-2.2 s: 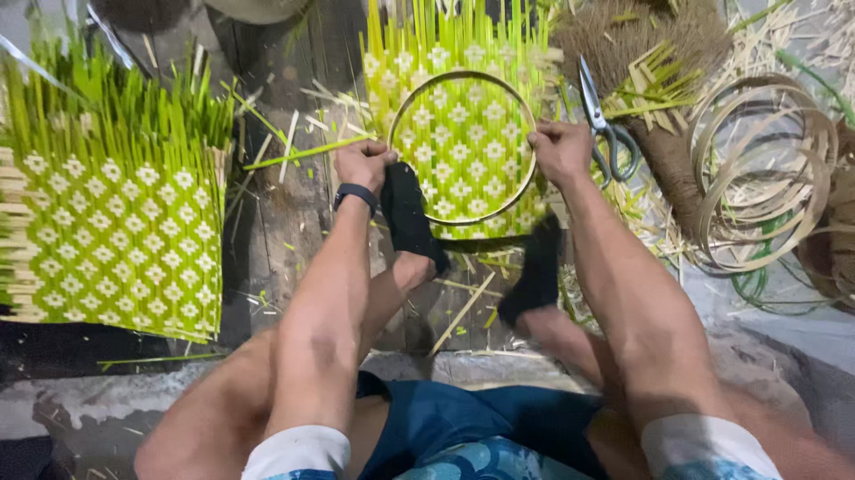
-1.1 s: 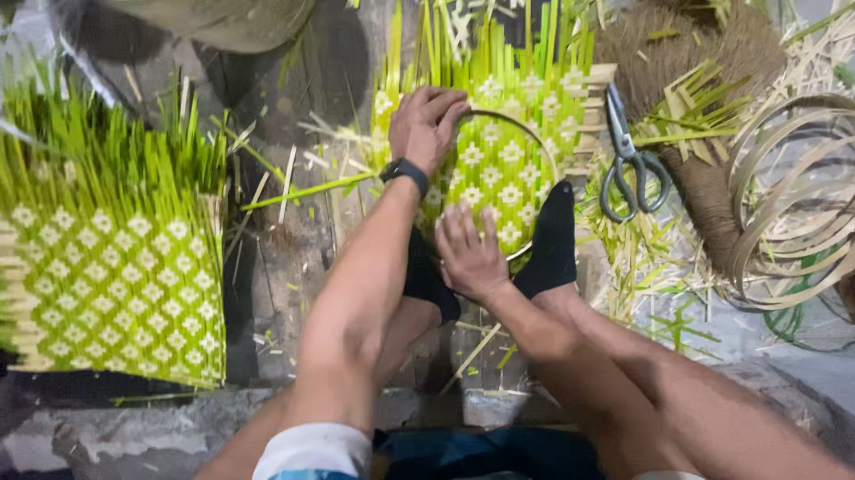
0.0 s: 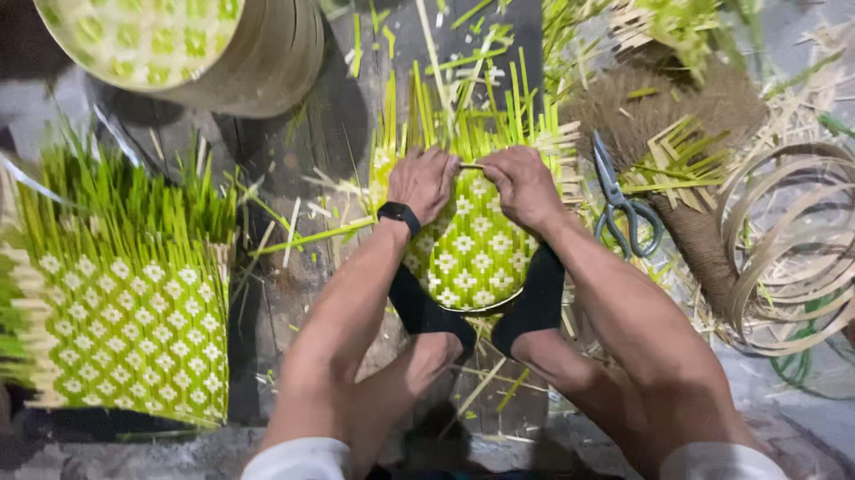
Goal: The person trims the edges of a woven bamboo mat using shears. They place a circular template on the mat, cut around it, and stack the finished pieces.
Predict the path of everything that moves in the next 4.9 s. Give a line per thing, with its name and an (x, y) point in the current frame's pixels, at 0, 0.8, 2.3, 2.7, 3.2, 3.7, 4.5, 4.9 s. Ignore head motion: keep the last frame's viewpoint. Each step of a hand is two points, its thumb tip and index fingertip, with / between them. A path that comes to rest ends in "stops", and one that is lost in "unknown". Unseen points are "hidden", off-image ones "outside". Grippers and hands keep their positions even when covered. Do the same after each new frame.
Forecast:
bamboo hoop: (470, 237) (464, 240) (440, 189) (457, 175) (484, 236) (466, 244) (476, 242) (479, 232)
green and white woven bamboo mat: (470, 233) (464, 240) (440, 189) (457, 175) (481, 222) (469, 250) (479, 247) (481, 239)
round wooden template: hidden hidden hidden hidden hidden (471, 256) (482, 256) (485, 244)
metal shears: (617, 201) (617, 201) (617, 201) (617, 201) (617, 201) (621, 224) (637, 293) (596, 277)
left hand: (455, 164)/(448, 169) (451, 156)/(438, 173) (339, 161)/(340, 165) (370, 190)/(367, 192) (354, 257)/(381, 232) (462, 265)/(416, 213) (515, 297)/(477, 212) (529, 260)/(476, 205)
right hand: (487, 172)/(483, 163) (511, 172)/(515, 186) (599, 133)/(616, 109) (585, 244)/(603, 239) (629, 242)/(608, 224) (603, 235)/(612, 229) (619, 304)/(633, 293) (597, 279)/(600, 269)

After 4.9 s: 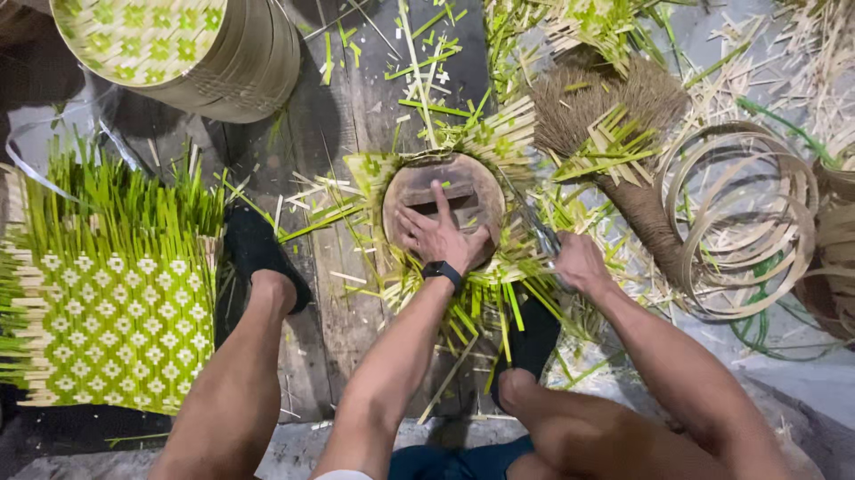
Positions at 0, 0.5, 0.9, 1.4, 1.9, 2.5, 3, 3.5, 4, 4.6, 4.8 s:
bamboo hoop: (444, 213) (452, 214) (455, 216) (453, 217) (457, 222) (460, 228) (462, 233) (468, 241) stops
green and white woven bamboo mat: (446, 220) (452, 219) (452, 220) (449, 217) (453, 219) (456, 223) (459, 228) (466, 234) stops
round wooden template: (444, 213) (454, 215) (456, 215) (454, 217) (459, 221) (462, 228) (461, 234) (469, 240) (467, 242) (459, 237) (460, 240)
metal shears: (548, 240) (556, 231) (570, 227) (534, 208) (538, 217) (572, 211) (552, 210) (545, 211) (593, 241) (551, 237) (545, 229)
left hand: (485, 227)/(432, 176) (485, 245)/(459, 180) (473, 260)/(467, 187) (485, 232)/(457, 178) (476, 257)/(483, 195) (496, 249)/(454, 192) (506, 240)/(461, 190) (503, 270)/(485, 207) (507, 238)/(436, 198) (498, 227)/(430, 201) (498, 232)/(433, 200)
right hand: (553, 248)/(556, 243) (544, 240)/(556, 240) (571, 241)/(572, 247) (535, 217)/(555, 215) (551, 241)/(551, 233) (566, 227)/(577, 218) (558, 222)/(575, 207) (553, 220)/(569, 200) (591, 253)/(603, 235) (550, 251)/(561, 247) (543, 234)/(551, 238)

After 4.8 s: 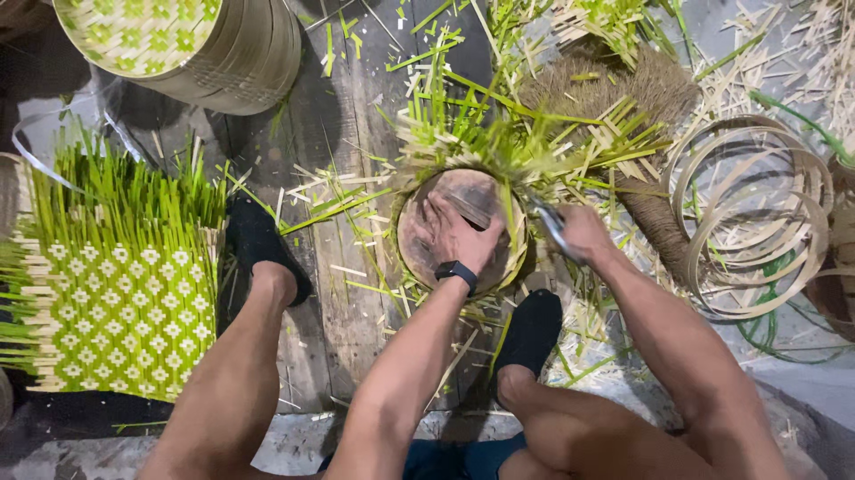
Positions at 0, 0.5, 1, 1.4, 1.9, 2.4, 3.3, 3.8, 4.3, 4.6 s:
bamboo hoop: (462, 232) (461, 227) (462, 230) (463, 232) (460, 232) (471, 228) (470, 237) (454, 211) stops
green and white woven bamboo mat: (462, 227) (462, 223) (462, 228) (463, 232) (460, 232) (471, 228) (470, 237) (454, 211) (453, 215) hidden
round wooden template: (460, 232) (459, 227) (462, 230) (463, 232) (460, 232) (471, 229) (470, 237) (454, 211) stops
metal shears: (548, 220) (552, 212) (549, 221) (545, 220) (573, 197) (579, 204) (579, 204) (579, 204) (569, 206) (583, 219)
left hand: (498, 223)/(432, 191) (498, 235)/(454, 191) (492, 250)/(467, 190) (491, 261)/(476, 198) (455, 186)/(435, 170) (469, 185)/(459, 162) (414, 230)/(394, 230) (438, 262)/(446, 272) (447, 227)/(390, 211) (491, 221)/(421, 184)
right hand: (545, 225)/(553, 229) (560, 229)/(571, 219) (554, 224)/(568, 225) (545, 217)/(559, 221) (571, 222)/(585, 215) (494, 192)/(509, 181) (523, 238)/(531, 243) (495, 244)/(503, 245) (572, 234)/(605, 213) (588, 248)/(601, 240)

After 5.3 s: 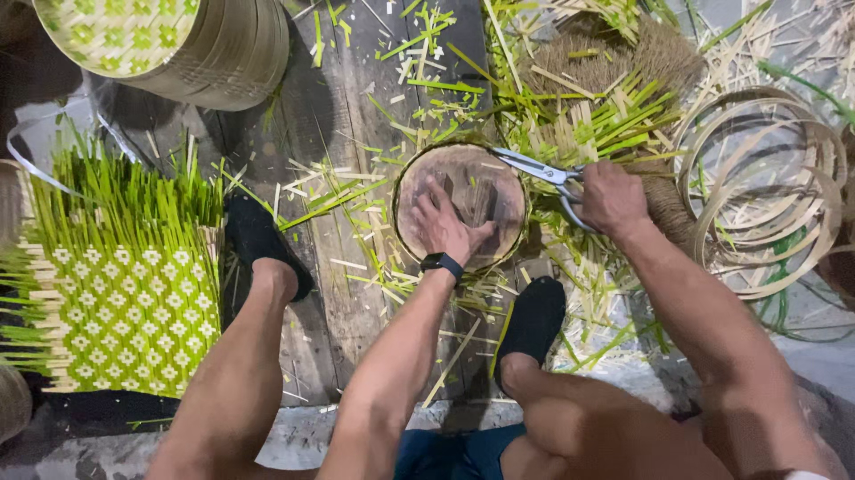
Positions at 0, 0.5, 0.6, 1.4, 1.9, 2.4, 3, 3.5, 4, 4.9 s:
bamboo hoop: (461, 208) (466, 218) (466, 218) (469, 224) (464, 225) (464, 230) (457, 226) (454, 229) stops
round wooden template: (461, 208) (466, 218) (466, 218) (469, 224) (464, 225) (464, 230) (457, 226) (454, 229) stops
metal shears: (558, 177) (531, 173) (533, 169) (531, 169) (530, 169) (526, 173) (527, 170) (517, 173) (530, 180) (532, 178)
left hand: (490, 229)/(428, 176) (485, 251)/(448, 177) (481, 255)/(452, 177) (510, 248)/(463, 188) (485, 272)/(480, 199) (496, 220)/(437, 190) (489, 230)/(443, 189) (484, 236)/(460, 203) (476, 266)/(477, 221) (505, 250)/(460, 193)
right hand: (568, 199)/(591, 179) (557, 187)/(575, 163) (557, 182)/(571, 163) (551, 182)/(568, 155) (551, 175)/(566, 162) (548, 188)/(563, 162) (548, 175)/(562, 161) (538, 181)/(555, 163) (548, 189)/(561, 172) (555, 183)/(573, 172)

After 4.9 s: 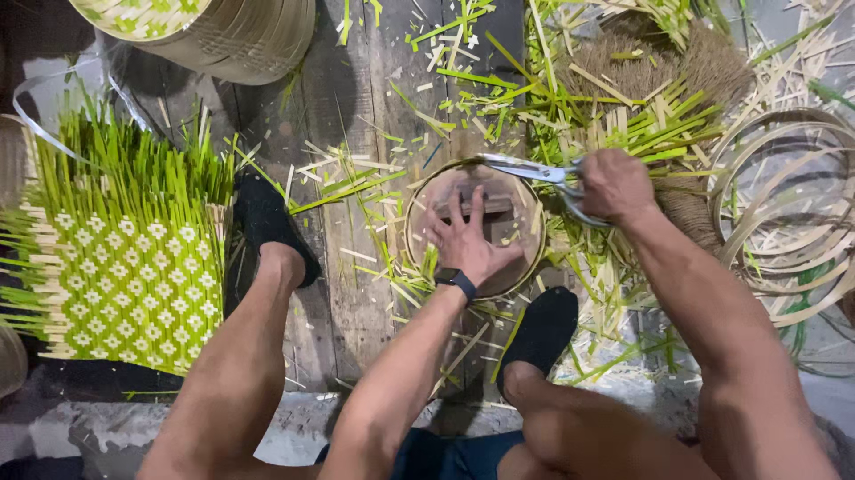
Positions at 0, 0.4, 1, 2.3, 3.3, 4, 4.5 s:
bamboo hoop: (474, 228) (474, 230) (478, 229) (478, 231) (488, 208) (468, 211) (465, 179)
round wooden template: (474, 228) (474, 230) (478, 229) (480, 232) (488, 207) (468, 211) (530, 220)
metal shears: (556, 175) (557, 175) (556, 177) (607, 172) stops
left hand: (523, 249)/(482, 185) (507, 273)/(500, 197) (526, 242)/(473, 183) (498, 164)/(491, 159) (458, 270)/(445, 266) (432, 252)/(418, 251) (413, 207)/(414, 186)
right hand: (581, 183)/(600, 173) (580, 186)/(598, 172) (582, 195)/(593, 181) (528, 206)/(542, 213) (549, 230)/(555, 227) (463, 247)/(519, 174) (564, 228)/(545, 201)

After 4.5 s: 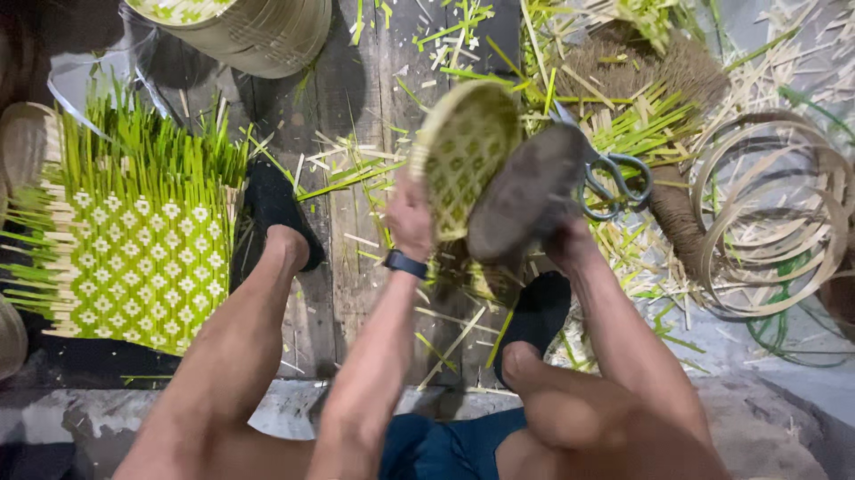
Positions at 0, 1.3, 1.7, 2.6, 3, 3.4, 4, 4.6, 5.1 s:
bamboo hoop: (465, 159) (474, 173) (461, 155) outside outside outside (188, 9) hidden hidden
green and white woven bamboo mat: (468, 159) (474, 174) (461, 156) outside outside outside (201, 12) (201, 12) hidden
round wooden template: (526, 193) (493, 255) (486, 235) (457, 211) (425, 215) stops
green and white woven bamboo mat: (147, 249) (147, 249) (147, 249) (147, 249) (147, 249) (147, 249) (147, 249) (125, 266) (102, 266)
long pale bamboo strip: (452, 348) (452, 348) (452, 348) (451, 260) (440, 264) (440, 264) (440, 264) (442, 254) (465, 347)
left hand: (418, 179)/(417, 163) (434, 248)/(461, 229) (415, 229)/(441, 210) (195, 42)/(207, 37) (80, 24)/(42, 15) outside (125, 130)/(83, 107) (222, 303)/(190, 291) (183, 286)/(171, 286)
right hand: (558, 193)/(540, 175) (515, 255)/(530, 243) (549, 248)/(553, 233) (482, 299)/(500, 276) (448, 164)/(455, 140) outside (348, 33)/(353, 3) (502, 239)/(504, 253) (511, 275)/(526, 292)

